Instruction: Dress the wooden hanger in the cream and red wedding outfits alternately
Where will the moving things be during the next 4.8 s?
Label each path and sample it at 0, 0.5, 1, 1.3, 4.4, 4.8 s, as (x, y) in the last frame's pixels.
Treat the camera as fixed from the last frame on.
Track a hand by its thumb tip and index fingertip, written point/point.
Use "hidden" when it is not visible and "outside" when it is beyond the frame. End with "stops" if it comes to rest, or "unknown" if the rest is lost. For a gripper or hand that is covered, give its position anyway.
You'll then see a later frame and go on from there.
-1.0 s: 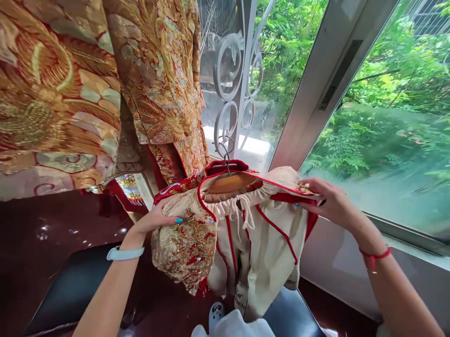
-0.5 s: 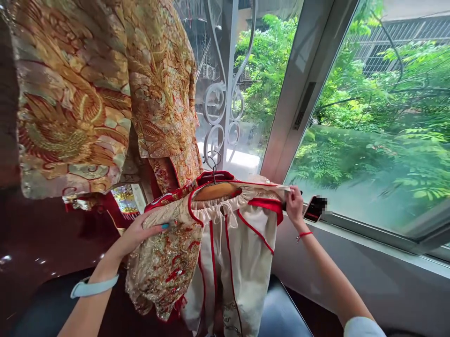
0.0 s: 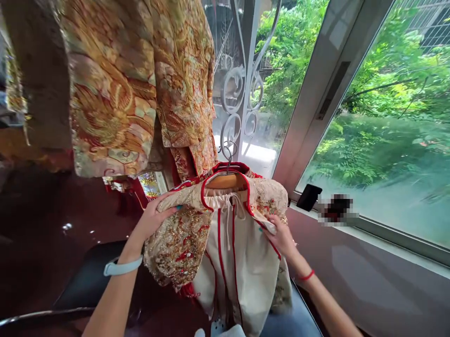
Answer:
cream embroidered jacket with red trim: (221, 223) (221, 221) (220, 217) (230, 231) (233, 228) (235, 228)
left hand: (180, 206)/(177, 197) (177, 208)/(170, 196) (193, 243)/(193, 233) (223, 264)/(221, 244) (220, 299)/(217, 297) (224, 307)/(217, 303)
right hand: (273, 230)/(271, 227) (266, 236)/(266, 221) (280, 224)/(276, 227) (244, 252)/(241, 253) (243, 294)/(242, 283) (260, 291)/(254, 279)

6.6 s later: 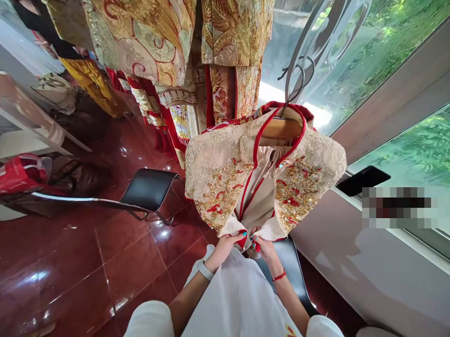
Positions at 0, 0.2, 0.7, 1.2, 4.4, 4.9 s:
right hand: (253, 237)/(254, 237) (250, 236)/(251, 239) (247, 234)/(248, 237) (246, 237)/(246, 240) (240, 230)/(245, 240) (251, 223)/(253, 233)

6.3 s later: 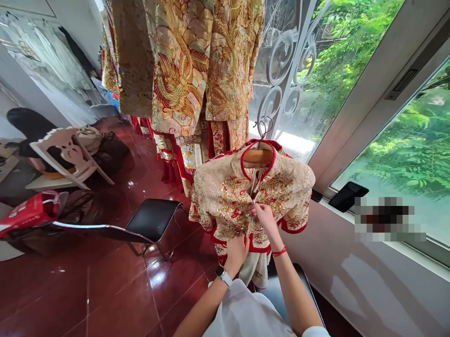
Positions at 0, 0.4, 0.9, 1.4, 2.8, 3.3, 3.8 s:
left hand: (244, 236)/(243, 239) (241, 237)/(240, 240) (240, 234)/(242, 238) (198, 165)/(201, 165) unknown
right hand: (250, 202)/(250, 213) (251, 205)/(252, 214) (254, 173)/(253, 189) (311, 175)/(307, 175) (271, 233)/(270, 235) (261, 233)/(262, 221) (271, 235)/(271, 233)

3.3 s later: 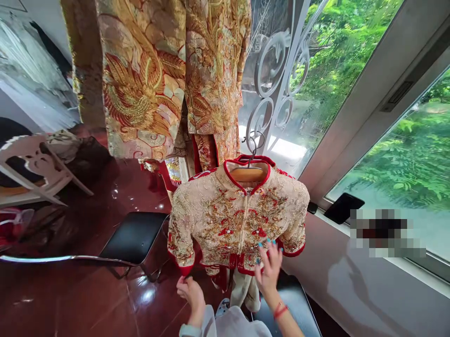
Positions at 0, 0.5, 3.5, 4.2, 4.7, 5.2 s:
cream embroidered jacket with red trim: (243, 218) (239, 213) (242, 213) (246, 209) (241, 212) (245, 215)
left hand: (195, 267)/(190, 266) (284, 210)/(296, 201) unknown
right hand: (257, 254)/(258, 239) (267, 253)/(268, 249) (192, 183)/(195, 185) (219, 247)/(207, 237) (305, 176)/(299, 176) (284, 176)/(280, 174)

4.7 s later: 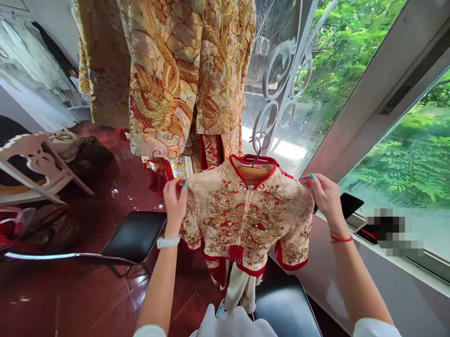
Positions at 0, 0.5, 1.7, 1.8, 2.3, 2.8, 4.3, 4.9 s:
left hand: (180, 190)/(182, 185) (213, 176)/(217, 174) (196, 242)/(196, 245) (203, 248)/(204, 253) (201, 249)/(200, 250) (228, 232)/(232, 218) (204, 246)/(202, 253) (227, 244)/(230, 234)
right hand: (308, 178)/(302, 178) (289, 177)/(284, 175) (282, 255)/(287, 260) (267, 260)/(269, 264) (266, 254)/(268, 256) (259, 237)/(258, 224) (259, 259)/(262, 263) (245, 255)/(242, 236)

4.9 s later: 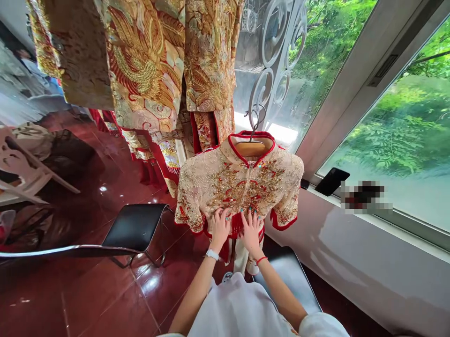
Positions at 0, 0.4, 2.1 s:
left hand: (226, 224)/(229, 215) (234, 210)/(238, 200) (305, 161)/(304, 159)

